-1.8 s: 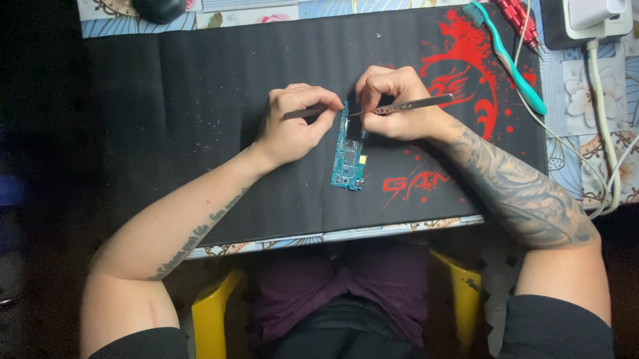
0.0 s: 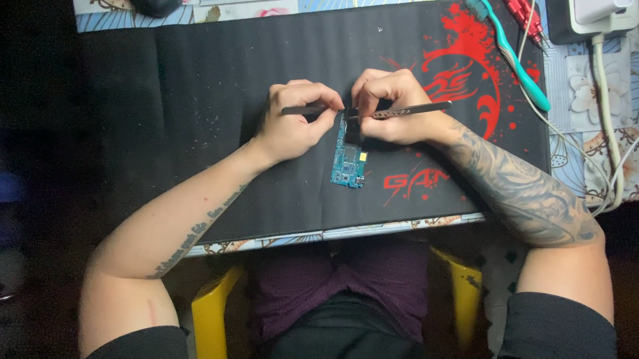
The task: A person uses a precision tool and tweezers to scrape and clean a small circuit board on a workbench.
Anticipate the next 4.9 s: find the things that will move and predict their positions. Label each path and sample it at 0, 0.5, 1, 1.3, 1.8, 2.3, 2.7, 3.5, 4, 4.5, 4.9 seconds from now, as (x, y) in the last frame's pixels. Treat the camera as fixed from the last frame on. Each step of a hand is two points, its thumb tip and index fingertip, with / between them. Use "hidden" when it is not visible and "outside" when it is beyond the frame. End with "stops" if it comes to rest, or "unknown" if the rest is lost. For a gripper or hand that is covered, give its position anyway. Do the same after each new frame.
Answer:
black precision tweezers: (309, 110) (308, 110) (309, 110) (309, 110) (308, 110) (308, 110) (309, 111) (309, 110) (309, 111) (308, 110) (297, 98)
silver tweezers with perforated handle: (402, 112) (402, 115) (396, 129) (390, 148) (393, 141) (391, 142) (390, 142) (388, 147) (388, 150) (390, 149) (402, 71)
left hand: (330, 108)/(340, 110) (330, 108)/(340, 110) (330, 108)/(340, 110) (330, 109)/(340, 110) (331, 107)/(339, 110) (328, 109)/(339, 111) (329, 108)/(338, 111) (331, 110)/(340, 111) (330, 108)/(339, 110) (330, 108)/(339, 110) (334, 95)/(332, 96)
right hand: (361, 122)/(366, 126) (360, 124)/(366, 131) (357, 126)/(367, 134) (348, 140)/(366, 146) (357, 126)/(370, 136) (348, 128)/(368, 137) (346, 127)/(367, 136) (343, 137)/(368, 139) (346, 136)/(370, 140) (348, 138)/(368, 143) (376, 65)/(372, 58)

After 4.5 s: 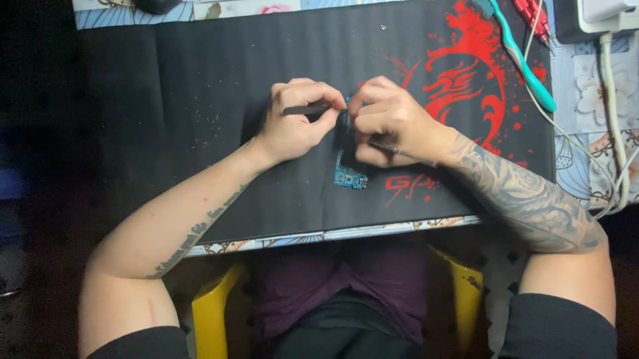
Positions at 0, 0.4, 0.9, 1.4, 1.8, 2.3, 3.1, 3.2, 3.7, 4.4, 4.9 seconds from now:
black precision tweezers: (310, 110) (300, 97) (299, 116) (302, 124) (306, 127) (306, 126) (308, 126) (307, 126) (303, 121) (307, 125) (308, 126)
silver tweezers with perforated handle: (393, 151) (406, 72) (408, 85) (411, 98) (406, 114) (404, 116) (406, 115) (405, 113) (409, 104) (406, 110) (408, 104)
left hand: (333, 107)/(343, 110) (337, 95)/(335, 96) (327, 120)/(331, 114) (332, 130)/(337, 127) (334, 133)/(335, 131) (334, 132)/(335, 131) (336, 132)/(336, 131) (336, 132)/(336, 131) (334, 126)/(334, 123) (334, 129)/(335, 129) (336, 130)/(337, 129)
right hand: (351, 138)/(371, 143) (380, 65)/(377, 58) (368, 81)/(378, 76) (368, 109)/(376, 107) (365, 133)/(372, 130) (366, 136)/(376, 133) (369, 134)/(375, 131) (369, 133)/(373, 130) (362, 123)/(381, 117) (358, 131)/(378, 125) (361, 126)/(379, 121)

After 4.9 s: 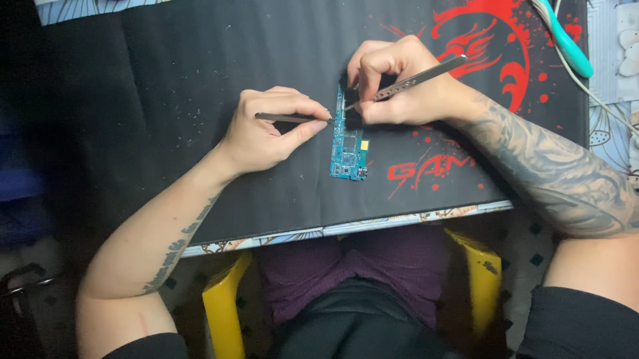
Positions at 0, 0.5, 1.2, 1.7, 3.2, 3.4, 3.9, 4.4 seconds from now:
black precision tweezers: (292, 119) (291, 124) (298, 132) stops
left hand: (325, 120)/(325, 120) (328, 125)/(326, 124) (330, 130)/(333, 132) stops
right hand: (354, 113)/(374, 106) (354, 104)/(361, 97) (369, 121)/(386, 114) (366, 118)/(385, 112) (368, 125)/(386, 117) (367, 125)/(387, 117) (366, 128)/(384, 122) (368, 131)/(385, 124)

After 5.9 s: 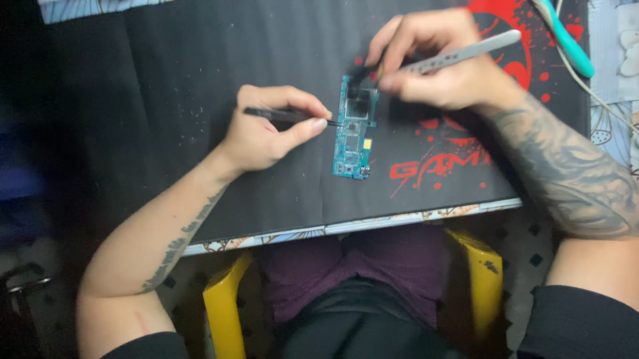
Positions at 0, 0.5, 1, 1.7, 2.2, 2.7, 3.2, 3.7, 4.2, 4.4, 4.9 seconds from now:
black precision tweezers: (288, 117) (325, 192) (288, 128) (292, 138) (297, 141) (302, 140) (301, 141) (303, 141) (308, 143) stops
silver tweezers with perforated handle: (444, 60) (374, 111) (377, 111) (394, 79) (388, 86) (402, 84) (423, 90) (422, 85) (424, 83) (423, 84) (422, 89)
left hand: (326, 121)/(325, 119) (350, 209)/(356, 204) (326, 125)/(325, 123) (326, 126)/(329, 130) (332, 131)/(334, 134) (338, 139)/(336, 131) (336, 133)/(335, 134) (337, 135)/(338, 137) (344, 136)/(345, 138) stops
right hand: (379, 79)/(393, 73) (352, 118)/(338, 113) (353, 156)/(340, 106) (373, 77)/(343, 64) (357, 74)/(353, 61) (351, 91)/(358, 82) (363, 105)/(380, 100) (370, 123)/(388, 113) (381, 127)/(393, 118) (379, 127)/(392, 119) (380, 132)/(391, 123)

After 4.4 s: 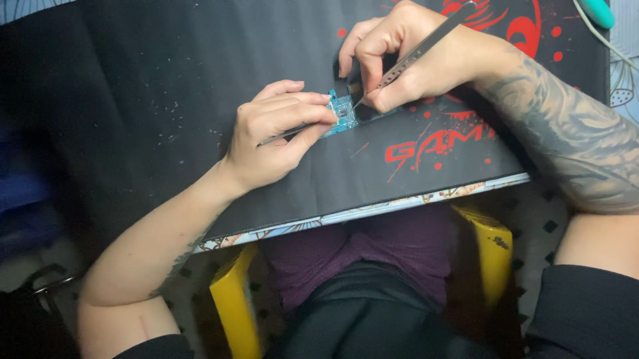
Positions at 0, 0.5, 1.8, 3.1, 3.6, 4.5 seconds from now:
black precision tweezers: (292, 133) (291, 133) (330, 123) (325, 120) stops
silver tweezers with perforated handle: (413, 55) (413, 60) (429, 16) (448, 40) (443, 49) (444, 46)
left hand: (331, 121)/(331, 124) (330, 120)/(331, 123) (369, 109)/(371, 114) stops
right hand: (368, 108)/(382, 97) (369, 114)/(380, 102) (397, 43)/(400, 37) (405, 97)/(414, 83) (403, 103)/(411, 90) (405, 96)/(415, 85)

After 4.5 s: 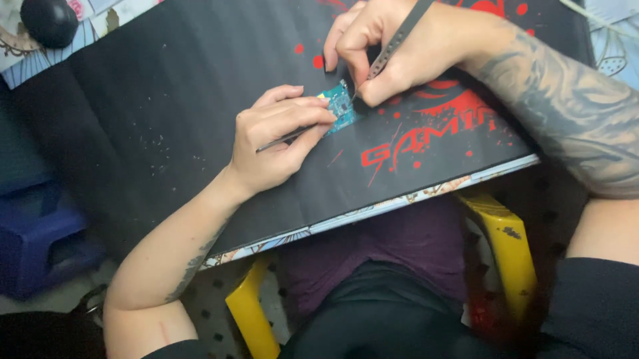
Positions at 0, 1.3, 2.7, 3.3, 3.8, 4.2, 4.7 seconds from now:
silver tweezers with perforated handle: (395, 44) (396, 33) (397, 29) (397, 36) (397, 34) (397, 38) (397, 32)

